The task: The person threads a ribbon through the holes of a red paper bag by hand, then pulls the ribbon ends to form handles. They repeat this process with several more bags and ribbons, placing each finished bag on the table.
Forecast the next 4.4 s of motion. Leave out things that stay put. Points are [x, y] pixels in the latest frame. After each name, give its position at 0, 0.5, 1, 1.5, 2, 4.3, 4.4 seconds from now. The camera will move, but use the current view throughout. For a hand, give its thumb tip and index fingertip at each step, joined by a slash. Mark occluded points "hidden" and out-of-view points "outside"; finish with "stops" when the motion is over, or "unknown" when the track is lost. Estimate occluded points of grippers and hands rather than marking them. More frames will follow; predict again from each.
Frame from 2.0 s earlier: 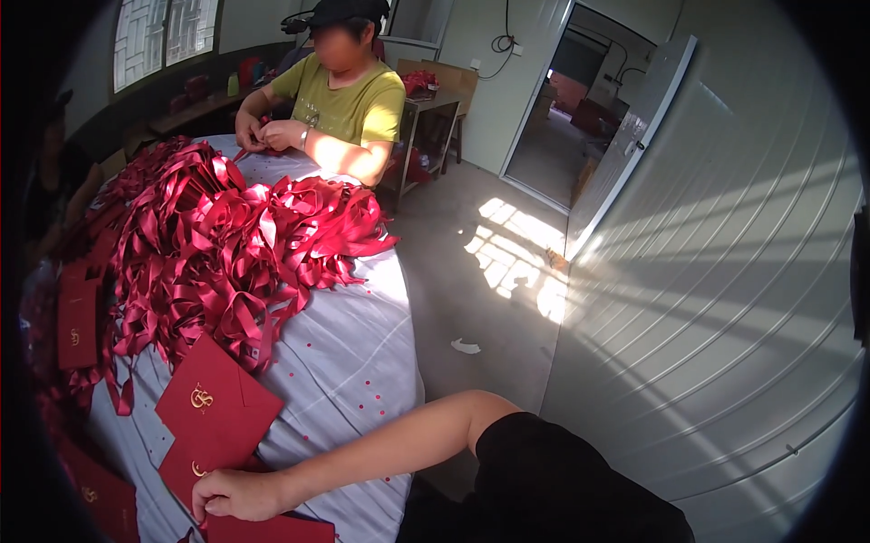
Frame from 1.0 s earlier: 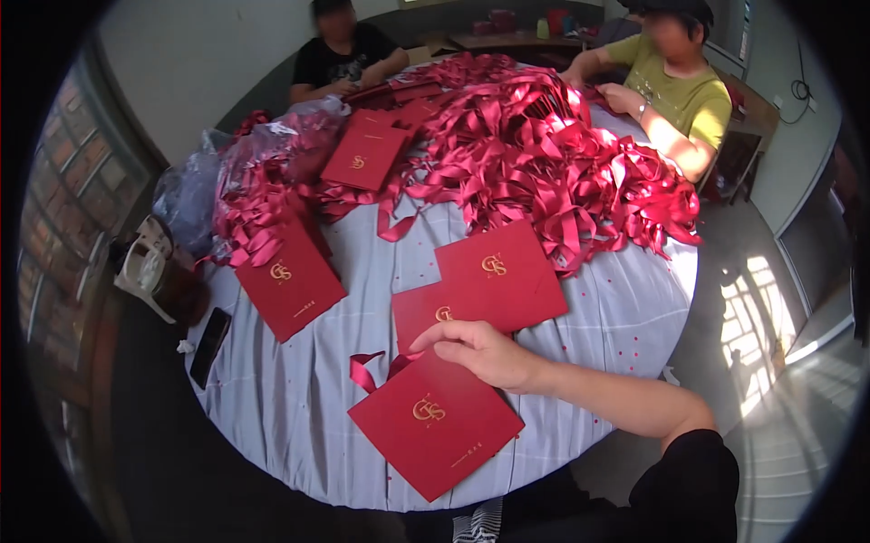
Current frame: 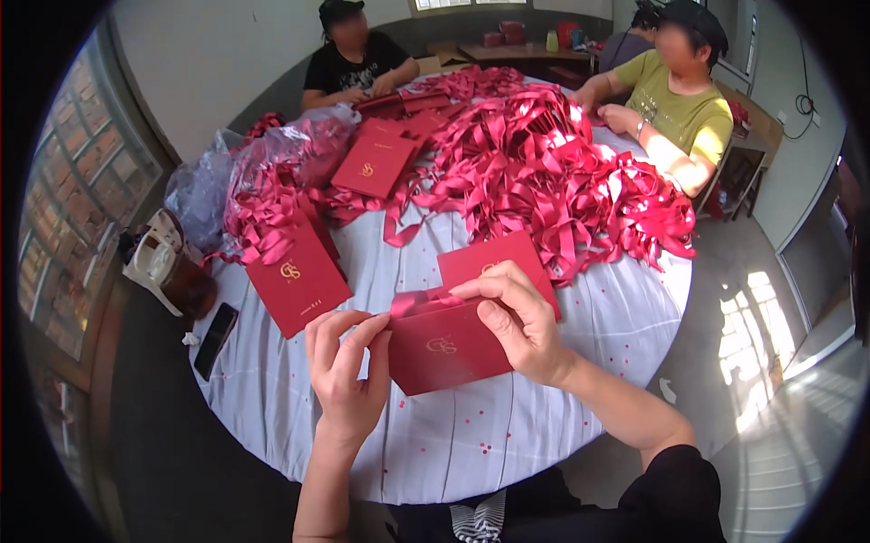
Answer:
red paper bag with gold logo: [447, 345] [438, 354] [441, 358] [438, 357] [419, 334] [429, 330] [428, 331]
left hand: [377, 335]/[380, 318] [385, 349]/[394, 328] [386, 361]/[396, 344] [376, 358]/[368, 346] [362, 333]/[354, 327] [370, 339]/[366, 330] [368, 337]/[364, 329]
right hand: [483, 305]/[465, 294] [476, 319]/[455, 308] [473, 329]/[451, 324] [463, 333]/[449, 324] [556, 235]/[553, 229] [368, 355]/[366, 349] [373, 349]/[372, 344]

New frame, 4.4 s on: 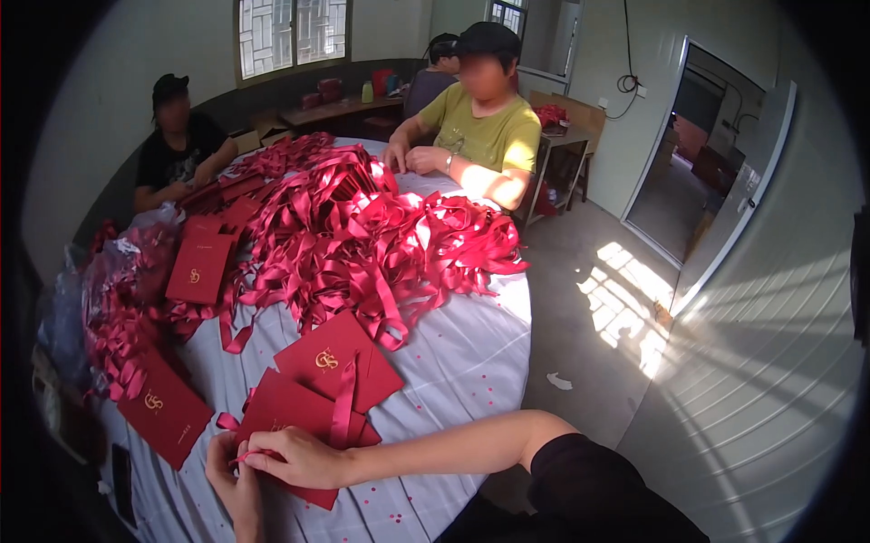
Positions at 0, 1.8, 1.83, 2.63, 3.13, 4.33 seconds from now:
red paper bag with gold logo: [295, 424] [299, 407] [296, 407] [296, 419] [296, 407] [280, 419]
left hand: [245, 446]/[238, 440] [240, 442]/[235, 426] [243, 441]/[238, 424] [236, 444]/[230, 428] [238, 443]/[231, 423] [238, 448]/[234, 443]

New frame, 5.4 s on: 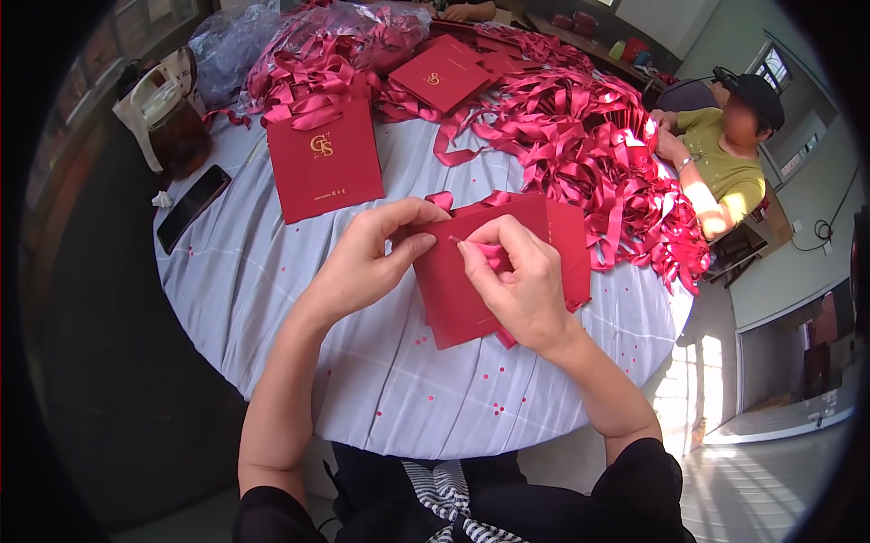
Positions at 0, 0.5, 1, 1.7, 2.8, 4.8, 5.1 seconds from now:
red paper bag with gold logo: [469, 278] [487, 238] [507, 238] [471, 287] [514, 309] [470, 242] [446, 267]
red satin ribbon: [498, 261] [490, 269] [480, 281] [577, 318] [510, 357] [430, 255] [477, 229]
left hand: [429, 239]/[442, 221] [438, 256]/[443, 230] [440, 266]/[450, 245] [435, 257]/[447, 234] [461, 292]/[458, 270] [397, 241]/[385, 219] [384, 231]/[376, 220]
right hand: [470, 248]/[486, 247] [466, 253]/[487, 255] [463, 266]/[483, 261] [452, 257]/[481, 228] [463, 262]/[461, 260] [439, 284]/[456, 260] [513, 226]/[509, 222]

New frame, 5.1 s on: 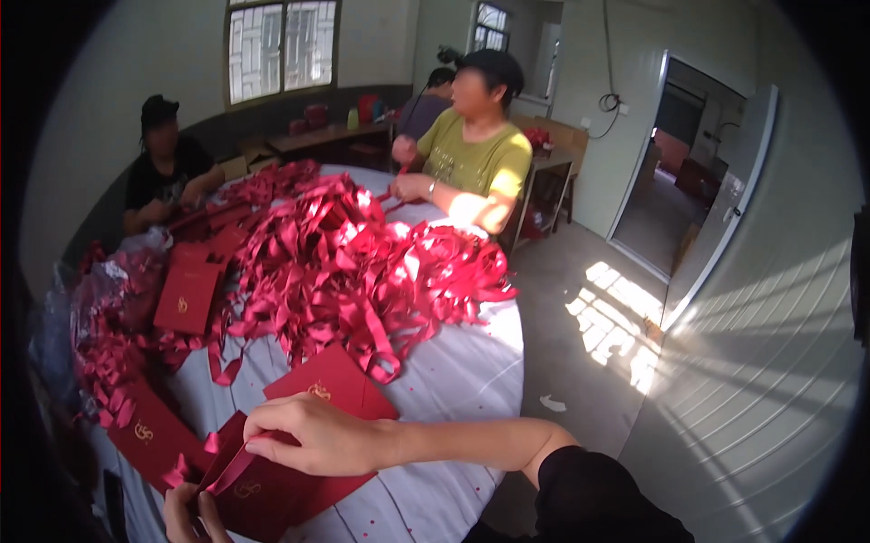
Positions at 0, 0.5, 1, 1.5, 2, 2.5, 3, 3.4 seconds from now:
red paper bag with gold logo: [258, 489] [262, 479] [269, 480] [266, 496] [279, 485] [283, 485] [283, 483] [286, 499]
red satin ribbon: [237, 466] [247, 413] [284, 489] [297, 493] [302, 492] [316, 499] [307, 464] [297, 472]
left hand: [202, 495]/[194, 489] [204, 488]/[199, 483] [209, 478]/[204, 475] [229, 481]/[217, 476] [239, 453]/[232, 443] [246, 465]/[242, 455] [261, 469]/[255, 459] [261, 477]/[255, 467]
right hand: [255, 445]/[256, 438] [278, 337]/[267, 348] [264, 425]/[255, 424] [269, 440]/[260, 426] [273, 445]/[277, 440] [281, 454]/[290, 447] [284, 458]/[292, 453] [277, 466]/[280, 458]

